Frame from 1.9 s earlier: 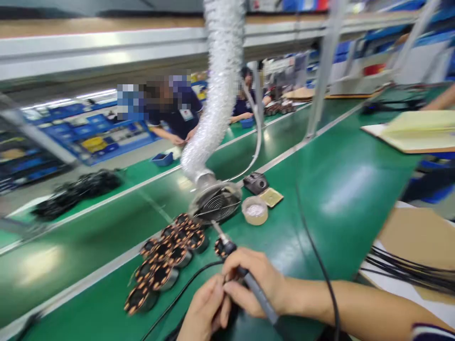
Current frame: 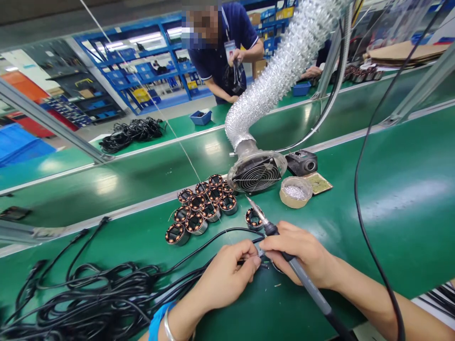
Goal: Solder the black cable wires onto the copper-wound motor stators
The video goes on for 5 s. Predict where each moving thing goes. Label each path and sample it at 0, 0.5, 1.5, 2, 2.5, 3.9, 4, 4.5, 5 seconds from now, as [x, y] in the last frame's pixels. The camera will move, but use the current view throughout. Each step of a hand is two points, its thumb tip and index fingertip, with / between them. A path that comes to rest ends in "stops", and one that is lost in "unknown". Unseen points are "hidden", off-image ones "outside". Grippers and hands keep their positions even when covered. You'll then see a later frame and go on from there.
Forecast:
soldering iron with grey and black handle: [291, 260] [292, 259] [342, 261] [343, 252] [337, 254] [330, 282] [330, 283] [335, 278] [336, 279]
black power cable: [253, 255] [256, 251] [254, 242] stops
left hand: [258, 258]/[255, 269] [264, 250]/[255, 259] [253, 247]/[252, 255] [253, 244]/[252, 254] stops
right hand: [271, 250]/[261, 249] [275, 249]/[266, 249] [303, 251]/[289, 231] [300, 244]/[295, 239] [295, 248]/[289, 244] [295, 268]/[283, 261] [296, 268]/[283, 261] [301, 267]/[288, 258] [302, 266]/[288, 255]

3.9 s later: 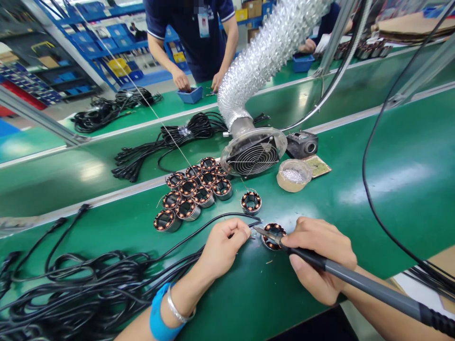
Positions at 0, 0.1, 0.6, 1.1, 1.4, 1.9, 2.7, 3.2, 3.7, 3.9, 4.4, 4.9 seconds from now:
soldering iron with grey and black handle: [334, 269] [335, 269] [340, 265] [341, 265] [338, 257] [293, 249] [294, 253] [296, 245] [356, 254] [352, 250] [347, 254] [349, 269]
black power cable: [250, 225] [250, 226] [250, 225] [250, 225] [250, 226] [250, 236] [250, 238] [252, 239] [253, 242] stops
left hand: [251, 229]/[248, 239] [251, 230]/[248, 240] [250, 229]/[249, 238] [249, 229]/[248, 239] [250, 228]/[248, 239] [255, 236]/[250, 246] [254, 232]/[243, 245] [254, 234]/[247, 247] [255, 236]/[250, 249] stops
right hand: [295, 254]/[283, 248] [296, 254]/[283, 248] [301, 253]/[289, 245] [302, 252]/[289, 242] [299, 241]/[289, 225] [268, 233]/[255, 236] [266, 246]/[262, 233] [272, 233]/[265, 224] [320, 247]/[306, 233] [314, 243]/[305, 237] [312, 251]/[302, 242] [317, 260]/[302, 252]

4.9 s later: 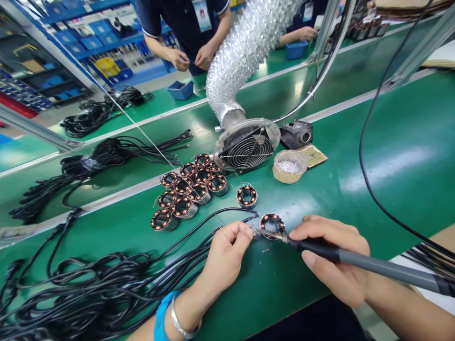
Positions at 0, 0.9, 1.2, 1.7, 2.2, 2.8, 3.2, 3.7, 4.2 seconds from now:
soldering iron with grey and black handle: [341, 256] [346, 253] [323, 247] [289, 243] [289, 248] [293, 257] [294, 250] [299, 253] [296, 254]
left hand: [252, 229]/[247, 244] [252, 228]/[248, 243] [252, 227]/[248, 243] [254, 228]/[247, 245] [256, 237]/[252, 249] [254, 239]/[255, 249] [255, 237]/[251, 253] [260, 239]/[259, 250] [262, 234]/[250, 246]
right hand: [311, 249]/[295, 242] [313, 246]/[299, 234] [293, 237]/[282, 218] [267, 231]/[254, 235] [266, 235]/[253, 237] [270, 242]/[256, 242] [270, 238]/[258, 238] [270, 239]/[260, 241] [270, 238]/[263, 241]

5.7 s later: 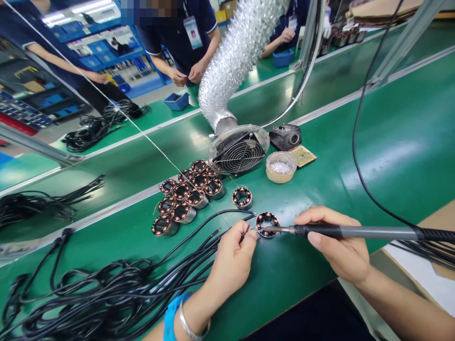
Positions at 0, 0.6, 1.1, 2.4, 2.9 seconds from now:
soldering iron with grey and black handle: [341, 232] [339, 246] [349, 257] [300, 233] [281, 232]
right hand: [307, 231]/[299, 225] [306, 245]/[293, 238] [318, 249]/[299, 241] [277, 228]/[270, 221] [265, 228]/[251, 226]

